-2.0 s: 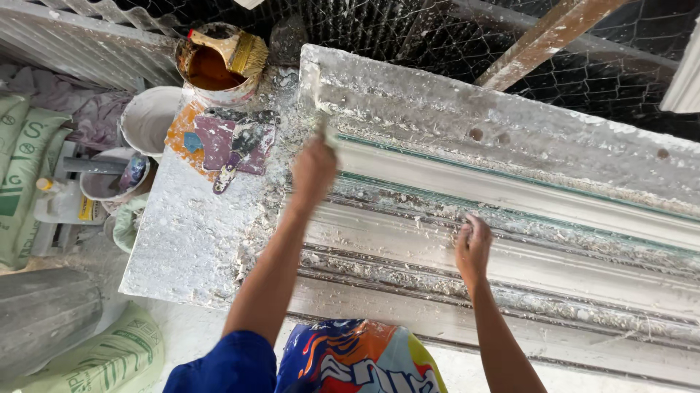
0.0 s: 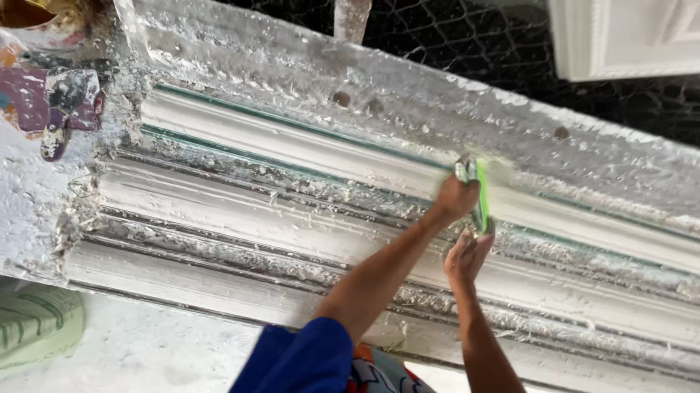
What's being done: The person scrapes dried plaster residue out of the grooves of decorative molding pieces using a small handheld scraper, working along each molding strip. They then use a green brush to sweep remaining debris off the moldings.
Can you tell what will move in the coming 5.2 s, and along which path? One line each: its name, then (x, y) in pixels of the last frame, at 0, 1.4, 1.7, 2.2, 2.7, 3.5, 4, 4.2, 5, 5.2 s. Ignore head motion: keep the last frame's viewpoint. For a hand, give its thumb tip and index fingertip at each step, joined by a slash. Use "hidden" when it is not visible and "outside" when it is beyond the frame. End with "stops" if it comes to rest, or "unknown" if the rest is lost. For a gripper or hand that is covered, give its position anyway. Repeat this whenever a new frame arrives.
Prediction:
green scrub brush: (478, 194) (106, 137) (312, 256) (294, 284) (172, 253) (421, 350) (370, 297) (449, 307) (312, 202) (486, 271)
left hand: (444, 149)/(431, 117) (101, 155)/(107, 124) (306, 262)/(301, 218) (291, 257)/(286, 229) (193, 272)/(190, 256) (409, 343)/(417, 312) (363, 278)/(351, 246) (430, 296)/(433, 262) (323, 190)/(309, 161) (469, 242)/(473, 210)
right hand: (468, 224)/(488, 207) (384, 234)/(406, 215) (331, 241)/(357, 226) (314, 248)/(324, 235) (328, 294)/(345, 275) (458, 349)/(433, 330) (503, 342)/(503, 323) (499, 307)/(507, 284) (520, 257)/(532, 239) (509, 239)/(519, 217)

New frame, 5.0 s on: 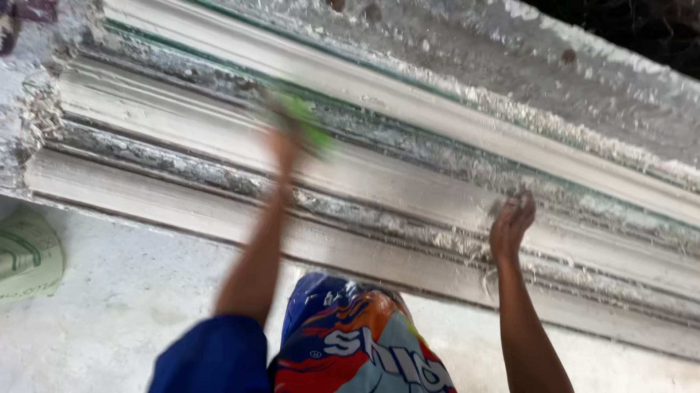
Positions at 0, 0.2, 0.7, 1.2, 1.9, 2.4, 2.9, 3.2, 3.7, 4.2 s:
green scrub brush: (300, 122) (475, 201) (496, 167) (568, 151) (630, 165) (578, 211) (579, 258) (356, 180) (387, 204) (416, 230)
left hand: (312, 107)/(297, 77) (460, 171)/(467, 141) (479, 160)/(480, 124) (557, 128)/(557, 93) (615, 156)/(617, 122) (551, 199)/(553, 170) (566, 221)/(557, 200) (398, 194)/(378, 163) (402, 223)/(383, 188) (410, 256)/(398, 224)
right hand: (509, 190)/(523, 174) (500, 171)/(512, 150) (523, 189)/(539, 172) (622, 182)/(641, 168) (630, 217)/(644, 198) (636, 212)/(635, 192) (589, 215)/(588, 200) (626, 266)/(618, 265) (614, 305)/(629, 287) (601, 325)/(612, 325)

